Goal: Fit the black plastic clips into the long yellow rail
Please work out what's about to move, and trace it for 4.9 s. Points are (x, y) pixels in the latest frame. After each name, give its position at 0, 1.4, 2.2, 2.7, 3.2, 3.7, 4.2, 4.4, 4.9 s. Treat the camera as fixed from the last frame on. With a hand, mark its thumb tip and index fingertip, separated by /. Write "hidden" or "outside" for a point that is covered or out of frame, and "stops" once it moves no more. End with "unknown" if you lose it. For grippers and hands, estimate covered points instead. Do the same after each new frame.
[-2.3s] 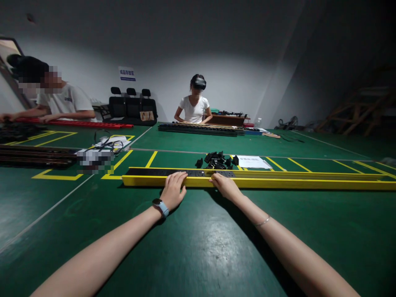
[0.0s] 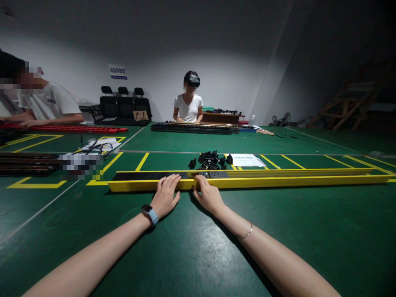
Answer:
right hand: (195, 187)/(195, 178) (186, 188)/(182, 177) (187, 187)/(185, 176) (185, 188)/(185, 177) (188, 185)/(184, 176) (185, 187)/(181, 177) (184, 189)/(180, 178) (184, 190)/(178, 177) (177, 187)/(174, 178)

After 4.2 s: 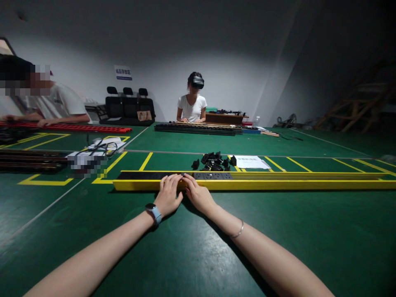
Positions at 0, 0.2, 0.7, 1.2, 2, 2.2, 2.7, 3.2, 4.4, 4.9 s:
long yellow rail: (256, 181) (256, 181) (256, 181) (258, 181) (269, 181) (279, 181) stops
left hand: (181, 191)/(184, 177) (180, 192)/(184, 177) (176, 187)/(177, 176) (175, 188)/(175, 178) (176, 188)/(176, 177) (176, 188)/(178, 176) (179, 191)/(182, 175) stops
right hand: (188, 189)/(183, 178) (187, 190)/(182, 178) (180, 187)/(177, 178) (180, 184)/(178, 181) (197, 183)/(195, 181) (208, 182)/(205, 181) (198, 186)/(195, 175) (198, 186)/(193, 176) (197, 189)/(193, 177) (198, 187)/(196, 177)

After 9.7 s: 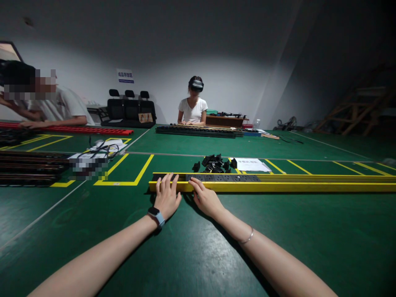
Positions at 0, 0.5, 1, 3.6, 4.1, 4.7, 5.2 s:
black square plastic clip: hidden hidden hidden hidden (191, 173) (178, 195) (152, 179)
left hand: (178, 191)/(178, 176) (178, 191)/(178, 176) (177, 191)/(176, 176) (152, 171)/(156, 169) (160, 174)/(163, 168) (182, 194)/(185, 187) (153, 176)/(154, 175)

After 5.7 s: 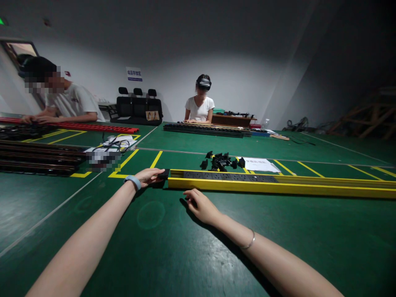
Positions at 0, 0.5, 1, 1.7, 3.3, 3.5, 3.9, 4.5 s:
long yellow rail: (285, 185) (285, 185) (285, 185) (285, 185) (296, 186) (280, 185) (258, 183) (258, 183)
black square plastic clip: (163, 175) (164, 175) (166, 175) (175, 174) hidden hidden hidden hidden
left hand: (165, 171)/(164, 171) (166, 172)/(164, 173) (167, 171)/(167, 173) (173, 177)/(168, 179) (175, 181)/(170, 182) (162, 180)/(157, 180) (132, 174)/(128, 174) (158, 180)/(151, 168)
right hand: (190, 202)/(183, 195) (190, 203)/(183, 195) (190, 203)/(184, 195) (190, 203)/(184, 195) (237, 190)/(230, 183) (262, 176)/(259, 170) (243, 186)/(238, 177) (230, 185)/(224, 175)

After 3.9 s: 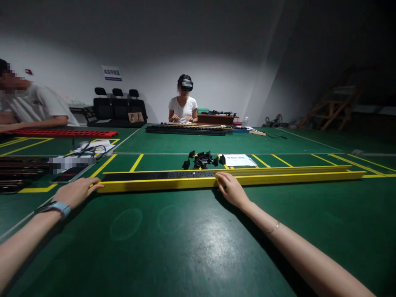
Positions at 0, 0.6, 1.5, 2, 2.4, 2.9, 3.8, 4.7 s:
long yellow rail: (231, 178) (233, 178) (223, 178) stops
left hand: (104, 182)/(101, 183) (133, 185)/(125, 173) (198, 192)/(202, 177) (198, 192)/(202, 178) (198, 193)/(203, 179) (200, 194)/(206, 184) (198, 192)/(201, 180) (196, 191)/(198, 179)
right hand: (220, 183)/(215, 175) (208, 183)/(202, 174) (209, 183)/(206, 175) (207, 180)/(209, 175) (209, 185)/(209, 176) (211, 184)/(210, 178) (219, 183)/(219, 177) (204, 187)/(202, 174)

